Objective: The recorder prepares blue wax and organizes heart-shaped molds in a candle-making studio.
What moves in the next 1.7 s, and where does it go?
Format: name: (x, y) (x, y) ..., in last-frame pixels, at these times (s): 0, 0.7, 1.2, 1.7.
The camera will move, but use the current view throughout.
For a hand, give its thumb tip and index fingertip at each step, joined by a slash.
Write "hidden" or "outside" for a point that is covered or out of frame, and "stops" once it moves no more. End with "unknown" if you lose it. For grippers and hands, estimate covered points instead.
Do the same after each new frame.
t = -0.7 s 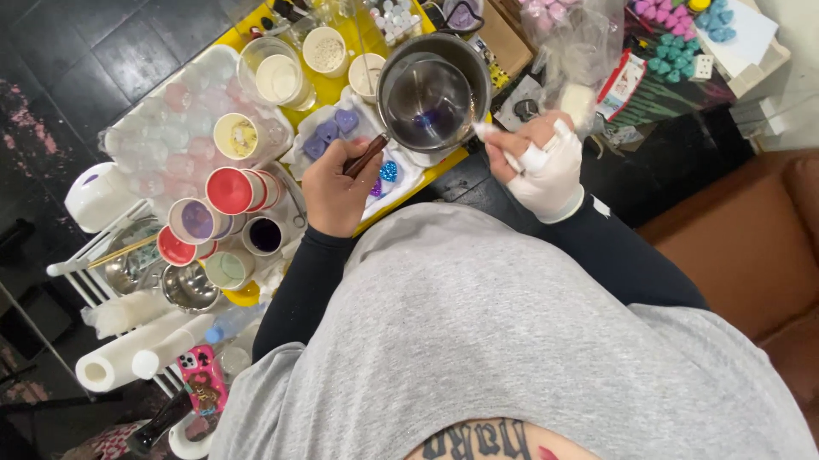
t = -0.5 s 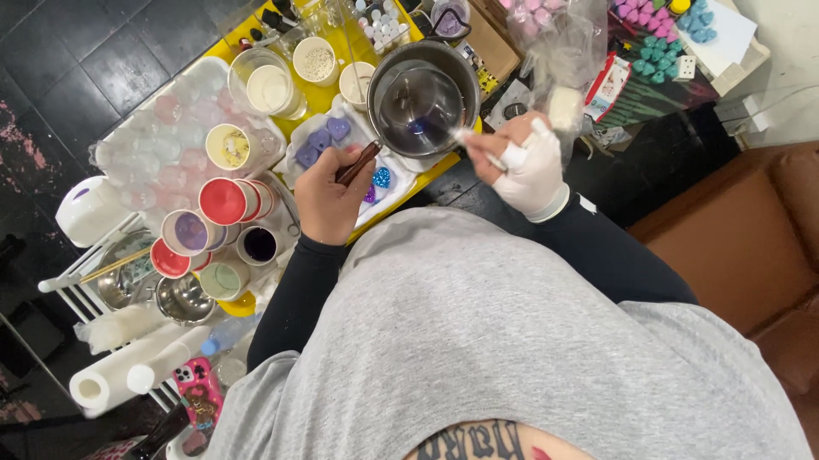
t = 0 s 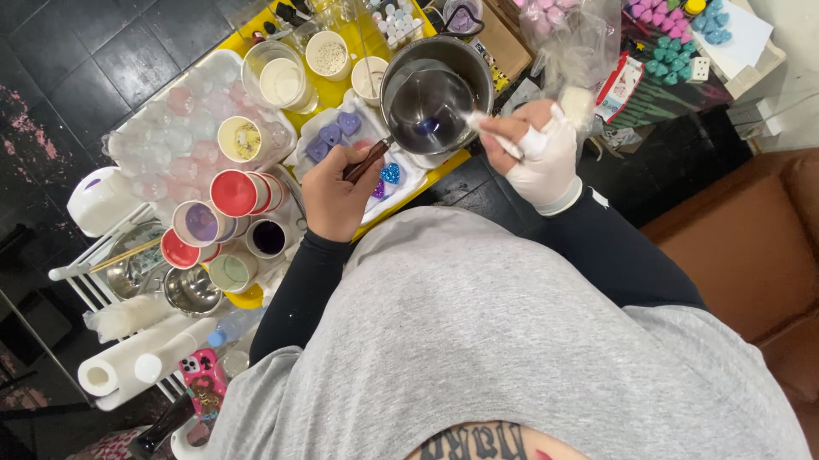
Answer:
metal ladle with wooden handle: (422, 115) (420, 110) (385, 115) (337, 193)
small white-handled stirrer: (480, 124) (490, 134) (470, 139) (415, 177)
left hand: (379, 164)/(364, 160) (379, 160)/(365, 156) (353, 180)/(336, 183) (337, 259)/(327, 267)
right hand: (487, 138)/(485, 124) (493, 148)/(490, 137) (477, 149)/(473, 145) (430, 187)/(414, 176)

